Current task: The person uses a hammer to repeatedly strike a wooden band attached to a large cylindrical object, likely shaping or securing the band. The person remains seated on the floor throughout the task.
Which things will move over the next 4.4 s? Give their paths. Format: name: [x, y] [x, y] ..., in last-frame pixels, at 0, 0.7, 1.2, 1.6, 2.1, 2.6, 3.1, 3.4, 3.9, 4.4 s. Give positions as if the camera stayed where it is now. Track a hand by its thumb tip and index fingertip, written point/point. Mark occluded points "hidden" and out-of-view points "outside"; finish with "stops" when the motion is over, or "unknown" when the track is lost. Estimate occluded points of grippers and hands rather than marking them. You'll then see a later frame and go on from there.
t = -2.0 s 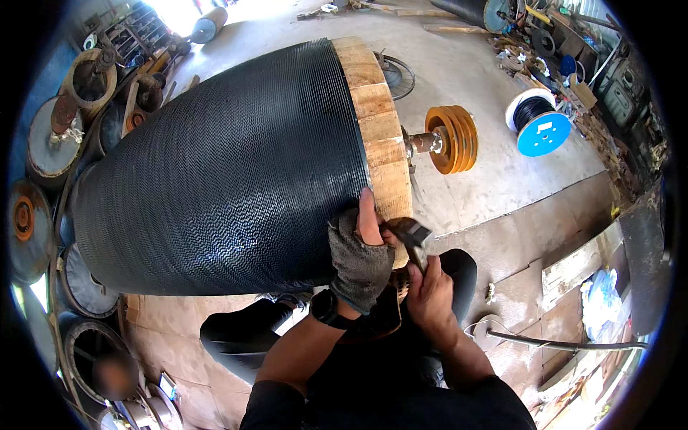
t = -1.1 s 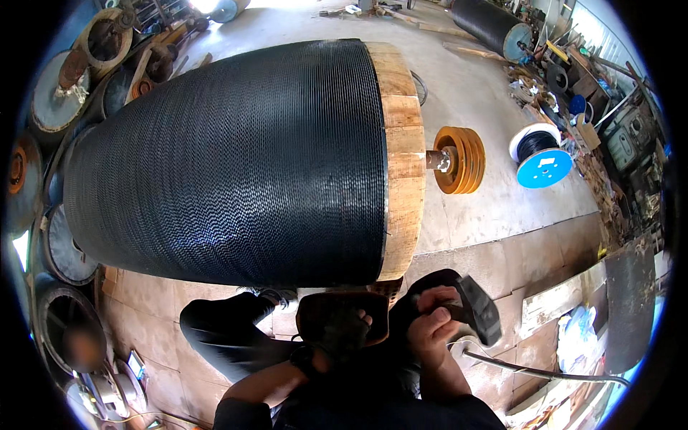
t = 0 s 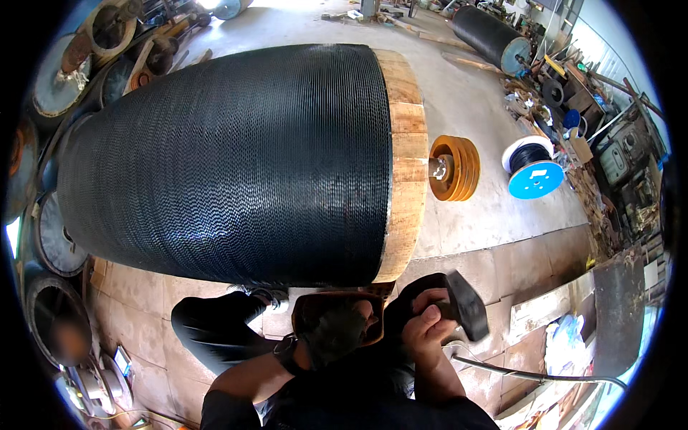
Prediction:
hammer with dark steel head: [460, 307] [446, 298] [408, 259] [421, 269] [409, 276] [404, 273] [414, 271] [423, 271] [439, 288] [411, 259]
left hand: [372, 322]/[366, 317] [369, 326]/[371, 319] [351, 262]/[358, 254] [326, 206]/[343, 192] [322, 183]/[333, 168] [372, 252]/[379, 236] [386, 246]/[388, 214] [390, 246]/[384, 212] [373, 301]/[381, 276] [358, 330]/[360, 322]
right hand: [430, 303]/[423, 302] [418, 298]/[416, 299] [400, 286]/[408, 283] [405, 296]/[413, 283] [403, 297]/[413, 297] [397, 300]/[407, 292] [405, 295]/[414, 284] [409, 290]/[417, 282] [416, 293]/[419, 291] [412, 284]/[410, 286]

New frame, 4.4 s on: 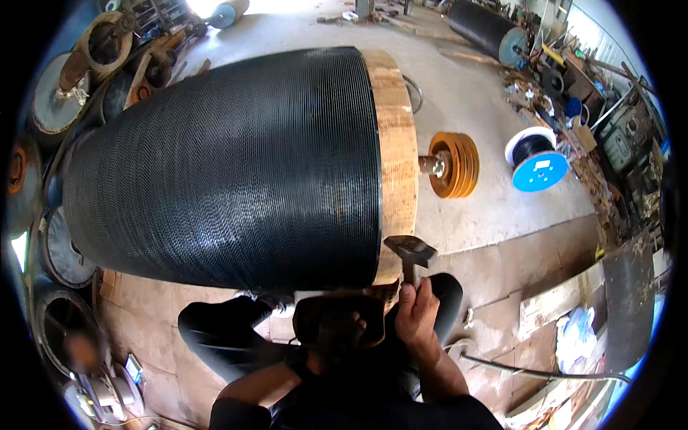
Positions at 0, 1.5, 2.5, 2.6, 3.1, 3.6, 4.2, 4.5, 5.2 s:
hammer with dark steel head: [410, 258] [443, 295] [408, 269] [409, 268] [410, 264] [416, 263] [414, 265] [407, 263] [413, 262]
left hand: [361, 331]/[364, 323] [333, 207]/[345, 193] [372, 256]/[383, 236] [372, 255]/[382, 232] [380, 249]/[383, 209] [378, 255]/[375, 215] [362, 332]/[364, 322] [363, 332]/[362, 327] [341, 209]/[356, 192]
right hand: [412, 284]/[411, 286] [416, 293]/[417, 285] [401, 296]/[409, 293] [403, 295]/[411, 291] [402, 291]/[411, 283] [409, 287]/[417, 280] [405, 294]/[410, 282] [409, 286]/[408, 289] [408, 286]/[412, 289]

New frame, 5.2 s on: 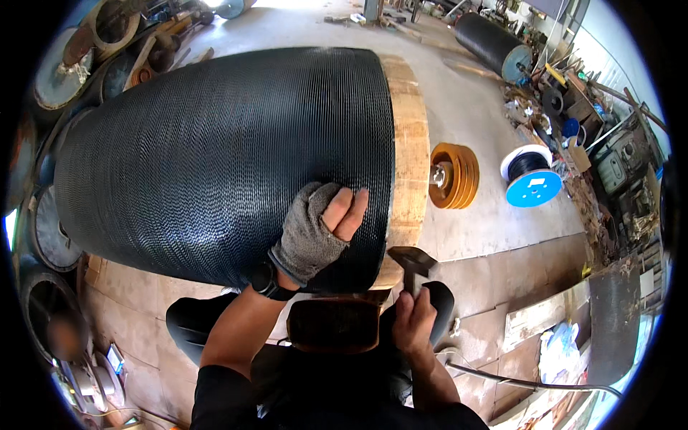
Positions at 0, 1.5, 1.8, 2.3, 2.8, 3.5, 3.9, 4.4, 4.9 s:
hammer with dark steel head: [412, 267] [399, 274] [403, 272] [407, 268] [418, 273] [442, 302] [428, 281] [407, 269] [454, 315]
left hand: [348, 210]/[367, 195] [331, 179]/[356, 157] [375, 262]/[390, 240] [388, 255]/[388, 212] [380, 267]/[383, 228] [353, 337]/[356, 330] [358, 334]/[361, 324] [345, 214]/[366, 200] [347, 211]/[362, 198]
right hand: [406, 290]/[409, 293] [391, 298]/[401, 291] [396, 298]/[406, 293] [402, 295]/[410, 288] [414, 295]/[415, 293] [410, 300]/[415, 295] [410, 296]/[412, 296] [406, 291]/[405, 292] [424, 309]/[417, 310]

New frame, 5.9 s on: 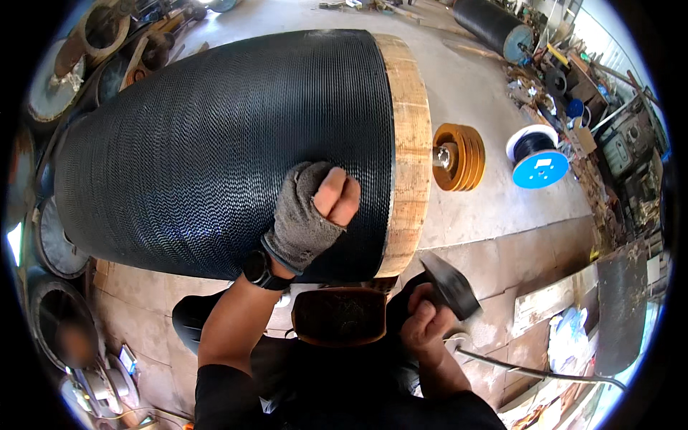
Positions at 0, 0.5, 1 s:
hammer with dark steel head: [445, 289] [412, 266] [407, 266]
left hand: [339, 194]/[356, 181] [366, 261]/[386, 256] [373, 259]/[389, 241]
right hand: [423, 291]/[417, 291] [408, 290]/[414, 289] [401, 293]/[408, 291]

